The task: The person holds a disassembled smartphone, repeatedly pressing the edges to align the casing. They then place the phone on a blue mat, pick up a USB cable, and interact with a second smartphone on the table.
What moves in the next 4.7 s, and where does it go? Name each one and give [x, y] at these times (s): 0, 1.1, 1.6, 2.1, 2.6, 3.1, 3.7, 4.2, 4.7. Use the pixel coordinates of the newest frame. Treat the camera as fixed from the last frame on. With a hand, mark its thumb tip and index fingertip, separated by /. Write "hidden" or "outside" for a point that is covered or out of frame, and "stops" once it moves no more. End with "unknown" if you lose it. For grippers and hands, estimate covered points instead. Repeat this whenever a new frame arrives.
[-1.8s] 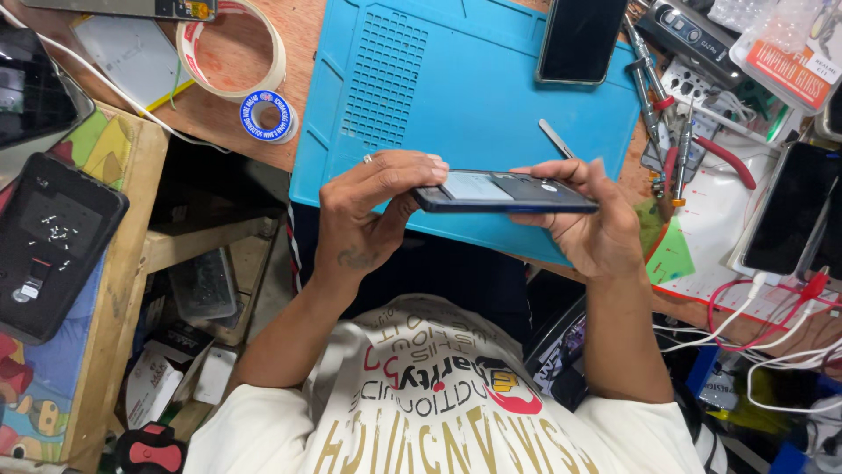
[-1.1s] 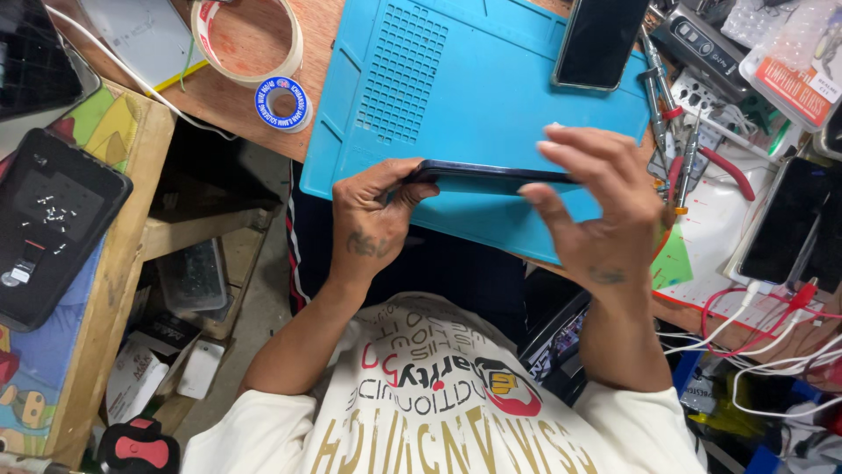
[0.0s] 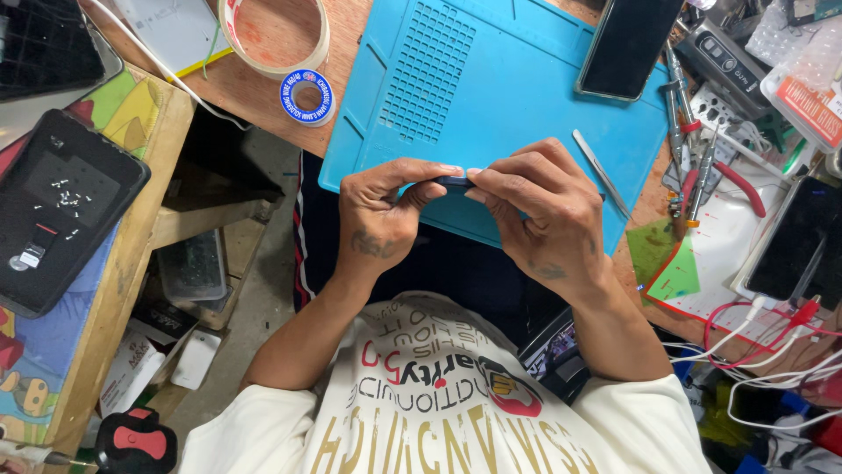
dark blue smartphone without back cover: [460, 182] [493, 189] [506, 193] [566, 184] [593, 208] [557, 187] [521, 126] [526, 119] [542, 128]
left hand: [435, 186]/[450, 168] [480, 204]/[470, 174] [507, 205]/[503, 183] [544, 200]/[547, 168] [578, 230]/[591, 182] [510, 169]/[524, 150] [525, 177]/[508, 67] [513, 117]/[488, 50] [538, 128]/[512, 72]
right hand: [469, 192]/[469, 174] [515, 204]/[535, 177] [525, 202]/[537, 179] [541, 184]/[568, 171] [562, 195]/[597, 186] [550, 192]/[583, 185] [527, 180]/[557, 182] [515, 183]/[561, 174] [509, 199]/[560, 179]

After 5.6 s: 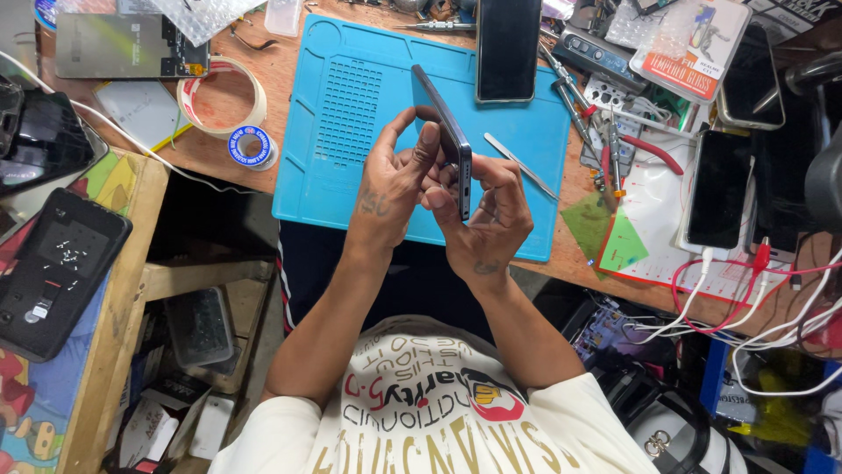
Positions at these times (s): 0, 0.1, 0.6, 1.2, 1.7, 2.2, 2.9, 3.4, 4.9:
dark blue smartphone without back cover: [445, 134] [444, 134] [441, 136] [432, 127] [434, 129] [414, 117] [420, 121] [418, 127] [393, 149]
left hand: [429, 132]/[422, 111] [429, 133]/[418, 111] [427, 135]/[410, 114] [411, 139]/[424, 99] [387, 158]/[425, 127] [417, 149]/[392, 91] [422, 141]/[395, 101] [423, 149]/[386, 110] [427, 191]/[342, 128]
right hand: [430, 191]/[460, 162] [430, 192]/[460, 161] [431, 195]/[461, 160] [421, 200]/[444, 173] [419, 216]/[429, 190] [426, 194]/[447, 161] [419, 201]/[447, 160] [421, 206]/[451, 164] [435, 206]/[450, 189]

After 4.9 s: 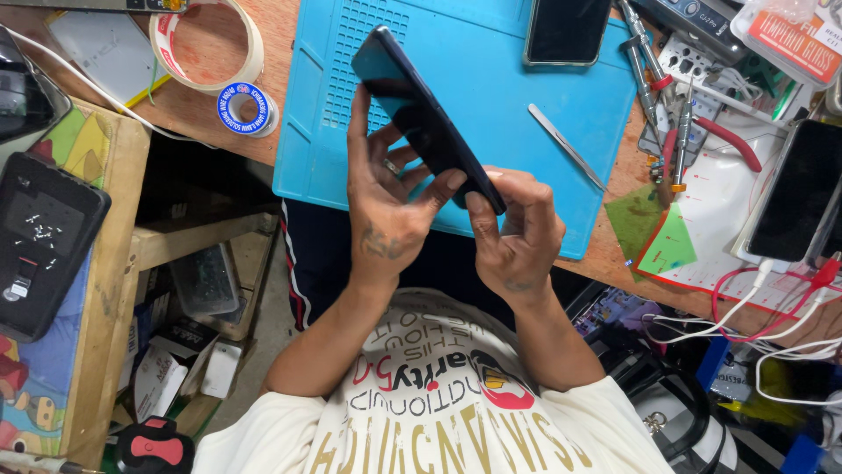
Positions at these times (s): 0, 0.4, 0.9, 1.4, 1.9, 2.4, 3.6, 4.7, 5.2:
dark blue smartphone without back cover: [426, 121] [429, 126] [433, 125] [412, 132] [420, 129] [423, 140] [446, 126] [449, 154] [457, 117]
left hand: [464, 181]/[362, 85] [464, 188]/[381, 76] [463, 193]/[381, 71] [419, 178]/[403, 84] [413, 153]/[416, 74] [420, 154]/[378, 92] [404, 160]/[398, 102] [451, 206]/[432, 132] [342, 203]/[337, 170]
right hand: [471, 197]/[493, 179] [457, 210]/[483, 190] [455, 216]/[477, 187] [429, 228]/[456, 199] [437, 224]/[481, 192] [443, 215]/[484, 142] [463, 198]/[498, 117] [451, 232]/[466, 136] [445, 193]/[493, 108]

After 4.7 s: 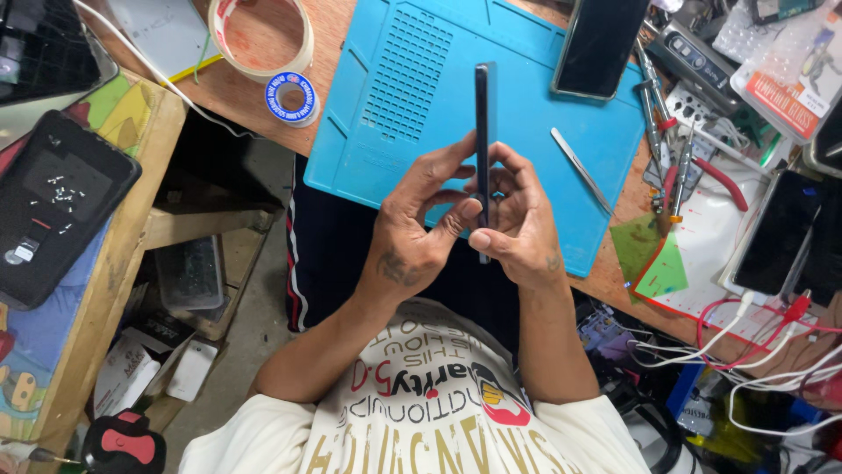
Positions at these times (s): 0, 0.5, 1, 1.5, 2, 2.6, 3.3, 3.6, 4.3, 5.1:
dark blue smartphone without back cover: [483, 158] [485, 128] [475, 122] [460, 124] [462, 135] stops
SIM card tray: [32, 241] [32, 241] [32, 241] [32, 241] [32, 241] [61, 256] [309, 172] [431, 130] [495, 112] [491, 55]
left hand: [486, 205]/[477, 133] [379, 193]/[379, 160] [348, 211]/[347, 179] [364, 238]/[363, 210] [21, 280]/[4, 279] [69, 263]/[40, 265] [111, 215]/[102, 222] [430, 140]/[423, 137] [472, 82]/[470, 84] [479, 33]/[471, 43]
right hand: [477, 233]/[493, 146] [467, 198]/[523, 122] [465, 184]/[515, 116] [445, 186]/[502, 112] [436, 164]/[491, 87] [460, 158]/[514, 88] [486, 148]/[537, 85] [499, 161]/[512, 121] [514, 126]/[510, 134] [588, 50]/[651, 10]

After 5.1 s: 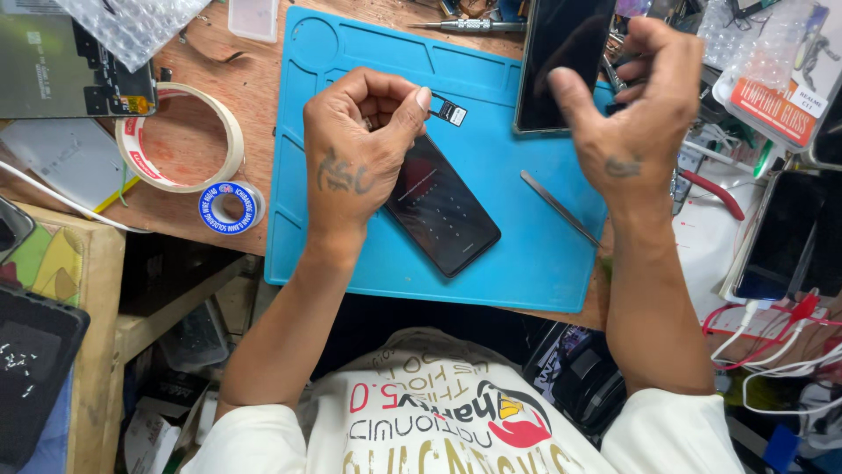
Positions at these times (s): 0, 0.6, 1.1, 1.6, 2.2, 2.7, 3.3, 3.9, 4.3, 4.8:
SIM card tray: [445, 109] [439, 113] [435, 133] [476, 92] [469, 64] [471, 76] [466, 82] [462, 88] stops
black smartphone in clear case: [562, 55] [556, 59] [554, 51] [554, 51] [554, 51] [554, 51] [554, 51] [552, 50] [544, 53] [544, 53]
left hand: [427, 91]/[421, 99] [421, 97]/[420, 81] [419, 107]/[425, 95] [479, 63]/[480, 58] [471, 30]/[469, 32] [474, 42]/[470, 39] [471, 53]/[470, 48] [468, 58]/[467, 55] stops
right hand: [556, 77]/[624, 25] [515, 81]/[595, 42] [601, 99]/[617, 49] [578, 163]/[556, 132] [564, 134]/[597, 81] [566, 158]/[563, 136] [606, 98]/[622, 32] [584, 108]/[618, 47] [592, 136]/[633, 62] [558, 140]/[574, 123]

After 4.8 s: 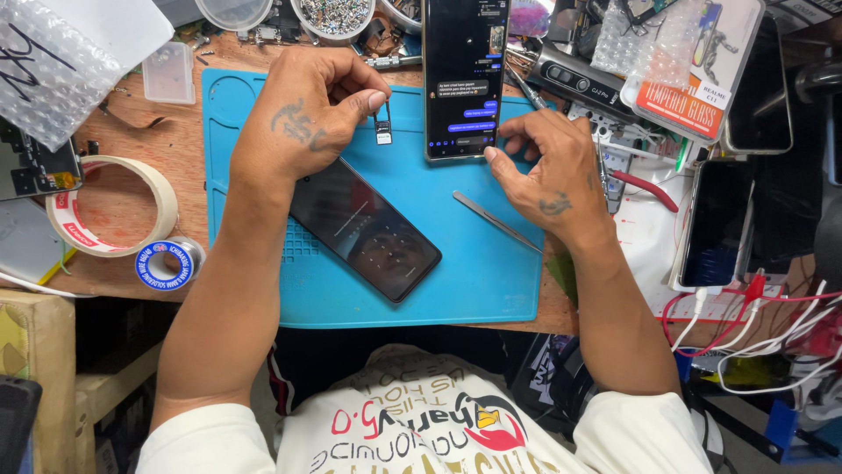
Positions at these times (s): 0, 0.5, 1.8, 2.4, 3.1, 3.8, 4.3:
right hand: [489, 155]/[501, 137] [481, 153]/[502, 137] [476, 159]/[499, 139] stops

